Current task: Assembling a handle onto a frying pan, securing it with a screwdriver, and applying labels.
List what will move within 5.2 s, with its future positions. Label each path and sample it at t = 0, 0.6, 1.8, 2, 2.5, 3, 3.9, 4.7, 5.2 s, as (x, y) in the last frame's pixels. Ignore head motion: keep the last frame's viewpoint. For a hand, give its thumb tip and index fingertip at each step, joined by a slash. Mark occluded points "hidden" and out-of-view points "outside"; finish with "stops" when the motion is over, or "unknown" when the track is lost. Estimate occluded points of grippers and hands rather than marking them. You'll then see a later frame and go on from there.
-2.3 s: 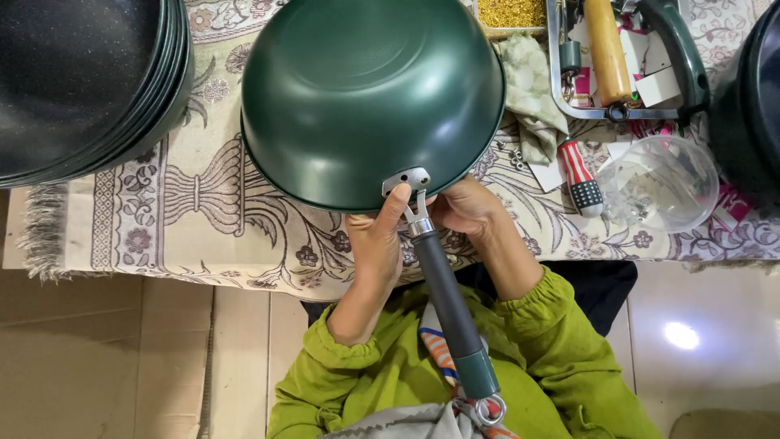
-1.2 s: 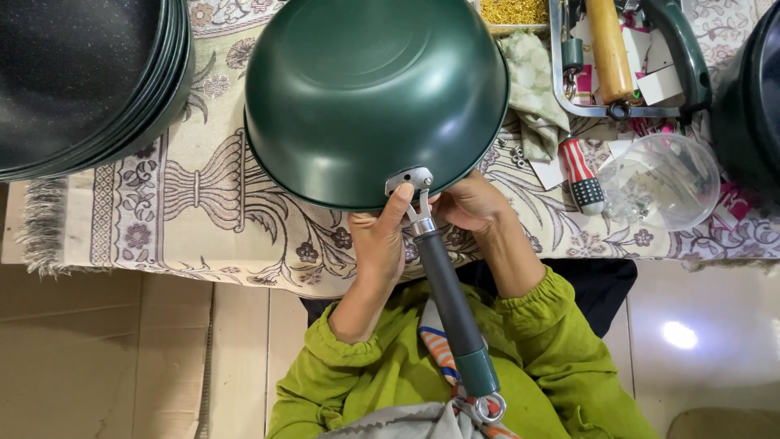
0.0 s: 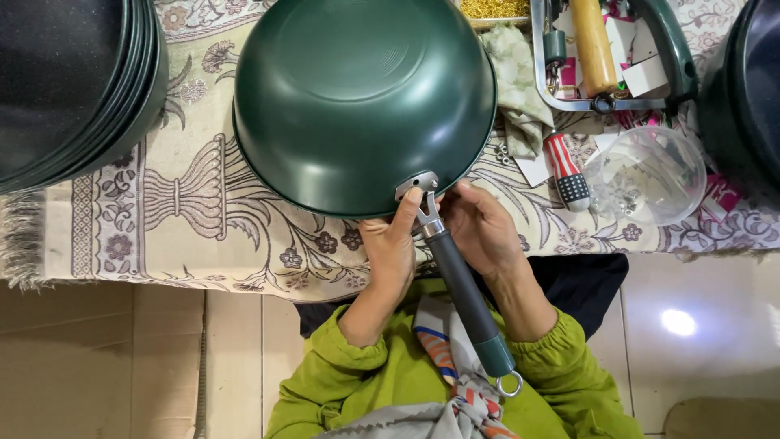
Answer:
small metal nut: hidden hidden (478, 169) (444, 185) (423, 185) stops
left hand: (421, 193)/(398, 174) (413, 195)/(389, 174) (416, 194)/(396, 172) (409, 197)/(392, 178) (412, 199)/(387, 175) (412, 193)/(386, 167) (412, 194)/(380, 166) (415, 193)/(386, 168) (415, 194)/(387, 169)
right hand: (466, 186)/(446, 186) (460, 189)/(434, 168) (479, 167)/(487, 168) (440, 184)/(447, 186) (423, 183)/(425, 185) (420, 186)/(421, 185) (424, 193)/(426, 184) (430, 195)/(433, 178) (425, 196)/(421, 184)

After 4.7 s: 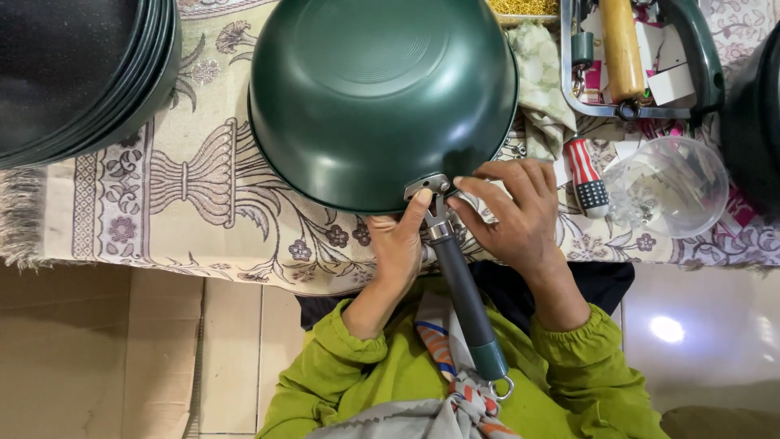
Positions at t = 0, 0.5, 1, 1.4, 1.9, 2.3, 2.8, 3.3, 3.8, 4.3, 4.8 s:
left hand: (431, 192)/(403, 165) (431, 193)/(404, 165) (432, 193)/(404, 165) (427, 193)/(400, 165) (424, 189)/(401, 163) (424, 192)/(405, 169) (393, 204)/(390, 243) (407, 204)/(393, 179) (407, 199)/(392, 175) (406, 198)/(397, 185) (407, 198)/(401, 189)
right hand: (451, 196)/(456, 179) (446, 196)/(444, 184) (447, 186)/(447, 184) (444, 186)/(446, 185) (468, 191)/(486, 181) (452, 192)/(445, 178) (435, 187)/(432, 174) (440, 180)/(438, 177) (443, 182)/(442, 182) (452, 187)/(441, 187) (522, 147)/(529, 137)

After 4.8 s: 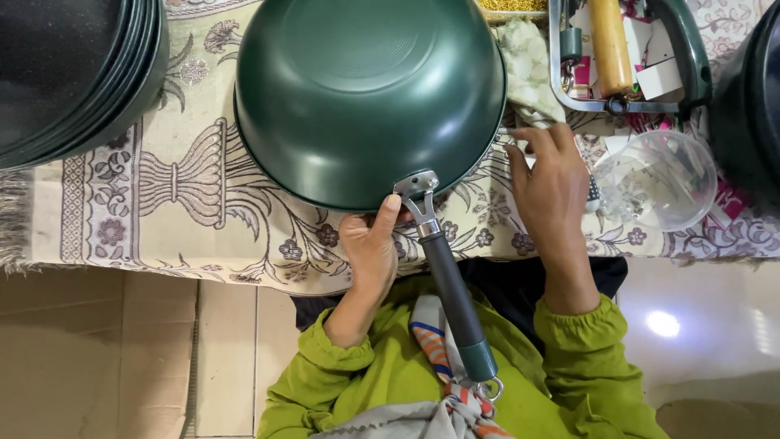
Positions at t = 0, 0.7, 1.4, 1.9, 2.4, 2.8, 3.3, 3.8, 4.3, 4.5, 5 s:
green frying pan: (370, 95) (372, 86) (372, 78) (370, 79) (371, 82) (371, 81) (369, 83) (373, 85) (378, 88) stops
black and green pan handle: (452, 289) (458, 295) (454, 293) (455, 292) (452, 292) (453, 292) (452, 292) (454, 294) (471, 290) stops
small metal nut: (431, 182) (433, 170) (431, 167) (431, 168) (430, 170) (431, 170) (430, 173) (433, 174) (446, 177) stops
left hand: (398, 198)/(391, 189) (395, 187)/(382, 169) (390, 182)/(371, 158) (390, 185)/(373, 161) (389, 186)/(372, 165) (390, 186)/(374, 167) (389, 188)/(373, 168) (393, 188)/(372, 167) (408, 195)/(386, 172) stops
right hand: (510, 146)/(517, 135) (449, 182)/(453, 169) (445, 188)/(423, 185) (467, 220)/(448, 217) (479, 264)/(464, 260) (482, 276)/(469, 270) (478, 285)/(470, 274) (415, 198)/(407, 175) (428, 201)/(418, 177) (429, 205)/(419, 182) (525, 158)/(525, 152)

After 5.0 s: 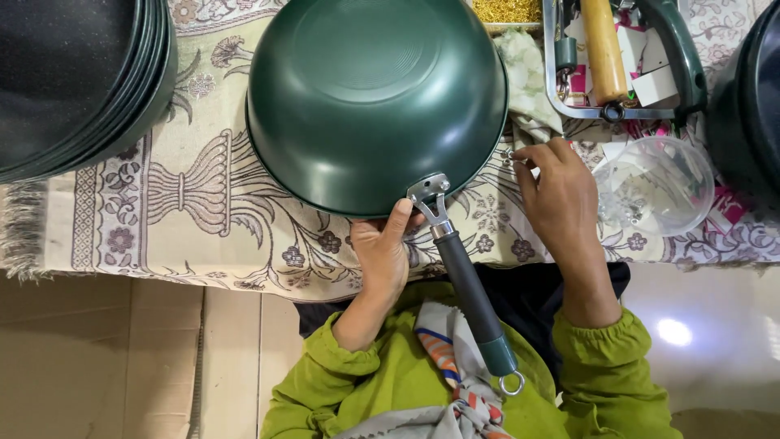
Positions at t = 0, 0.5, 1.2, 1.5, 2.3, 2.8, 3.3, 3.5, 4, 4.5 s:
small metal nut: hidden (504, 160) (409, 201) (409, 202) (405, 201) hidden hidden hidden (406, 198) (407, 202)
left hand: (407, 203)/(387, 183) (410, 204)/(391, 184) (409, 204)/(395, 185) (410, 204)/(397, 187) (409, 205)/(402, 189) (398, 208)/(393, 190) stops
right hand: (519, 164)/(519, 159) (506, 164)/(508, 164) (413, 204)/(412, 203) (412, 202)/(413, 201) (405, 204)/(407, 204) (396, 211)/(406, 205) (398, 215)/(404, 200) (400, 217)/(406, 205) (400, 208)/(409, 201) (401, 206)/(411, 205)

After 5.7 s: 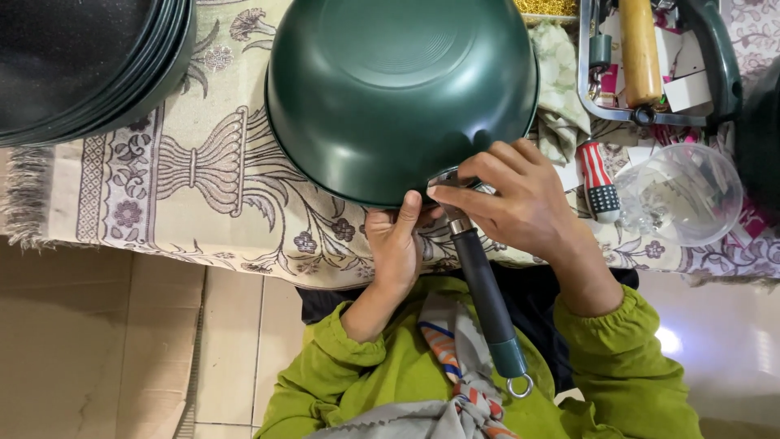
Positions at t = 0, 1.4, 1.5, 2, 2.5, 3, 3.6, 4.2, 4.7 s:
black and green pan handle: (483, 289) (482, 288) (483, 288) (465, 293) (467, 292) (457, 305) (450, 311) stops
small metal nut: (430, 190) (433, 188) (430, 189) (418, 192) (420, 193) (405, 188) stops
left hand: (415, 196)/(408, 171) (414, 192)/(407, 173) (413, 192)/(407, 172) (395, 194)/(395, 183) (396, 196)/(396, 182) (382, 198)/(388, 186) (379, 196)/(393, 195) (379, 192)/(391, 187) (382, 194)/(392, 188)
right hand: (443, 190)/(436, 195) (455, 182)/(436, 192) (452, 182)/(434, 194) (589, 139)/(584, 134) (529, 153)/(545, 147) (482, 162)/(473, 159) (420, 178)/(419, 169) (419, 177)/(416, 163) (418, 179)/(414, 159)

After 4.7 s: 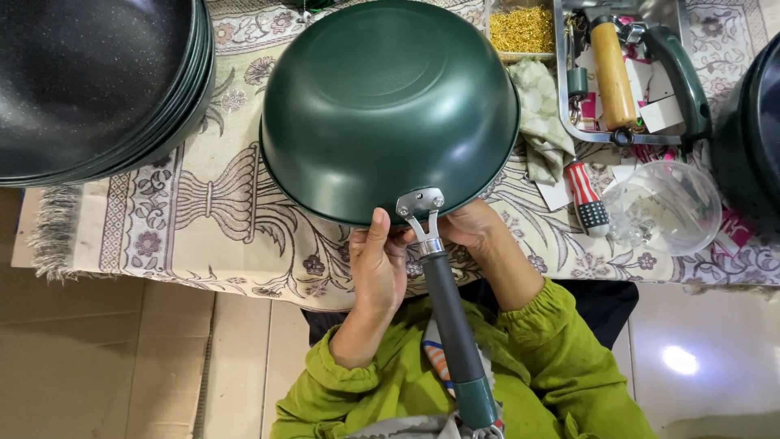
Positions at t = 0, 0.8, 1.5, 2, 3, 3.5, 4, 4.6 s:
green frying pan: (389, 112) (396, 118) stops
black and green pan handle: (451, 322) (465, 318) (475, 303) stops
small metal nut: (438, 200) (451, 206) (458, 203) (455, 201) hidden hidden hidden hidden
small metal nut: (403, 210) (420, 217) (426, 213) stops
small metal nut: hidden hidden hidden (526, 166) (442, 197) (440, 198) stops
left hand: (382, 213)/(391, 206) (398, 220)/(405, 207) (402, 214)/(407, 197) stops
right hand: (415, 197)/(411, 179) (440, 222)/(436, 200) (490, 202)/(488, 192) (529, 171)/(533, 168) (446, 199)/(444, 197) stops

